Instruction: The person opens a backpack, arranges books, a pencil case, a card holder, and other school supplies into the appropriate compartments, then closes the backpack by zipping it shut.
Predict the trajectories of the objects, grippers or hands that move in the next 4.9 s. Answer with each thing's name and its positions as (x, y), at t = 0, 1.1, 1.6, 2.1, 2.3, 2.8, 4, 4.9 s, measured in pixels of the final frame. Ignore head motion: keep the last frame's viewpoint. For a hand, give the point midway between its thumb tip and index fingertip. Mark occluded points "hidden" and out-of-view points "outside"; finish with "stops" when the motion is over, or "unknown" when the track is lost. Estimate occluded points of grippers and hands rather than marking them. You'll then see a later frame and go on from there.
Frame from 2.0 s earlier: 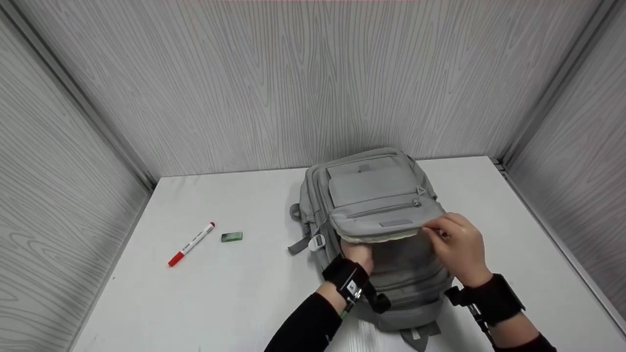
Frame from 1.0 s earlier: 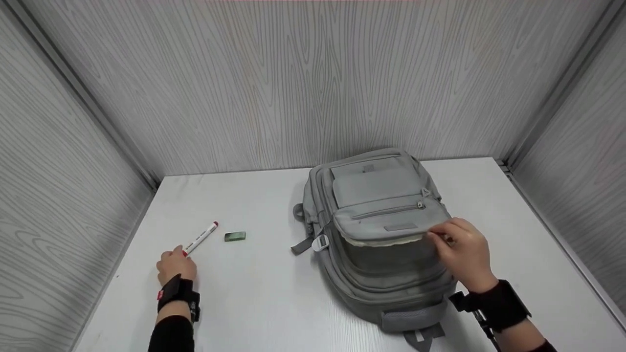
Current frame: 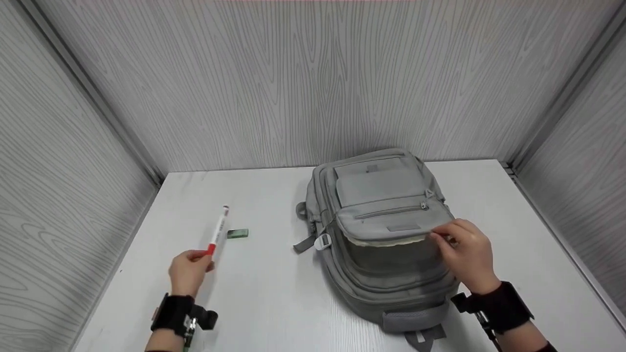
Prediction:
small green eraser: (238, 234) (238, 234) (238, 234) (238, 234) (238, 234) (238, 233) (288, 241) hidden
left hand: (205, 255) (385, 226) (361, 230) (376, 234) (341, 249) (234, 226) (280, 244) unknown

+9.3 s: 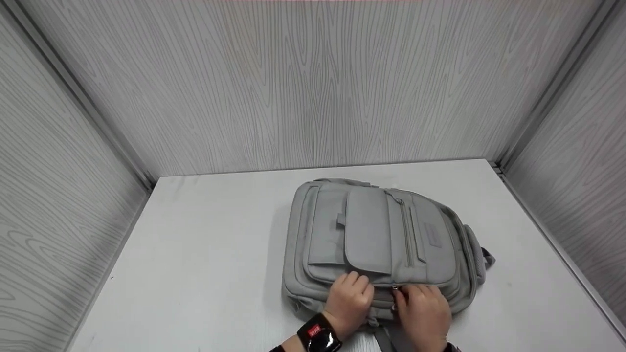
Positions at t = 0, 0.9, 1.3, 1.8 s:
gray backpack: (379, 250) (376, 250) (371, 249) (356, 250)
left hand: (361, 283) (377, 274) (358, 270) (329, 264)
right hand: (397, 288) (415, 289) (425, 292) (430, 278)

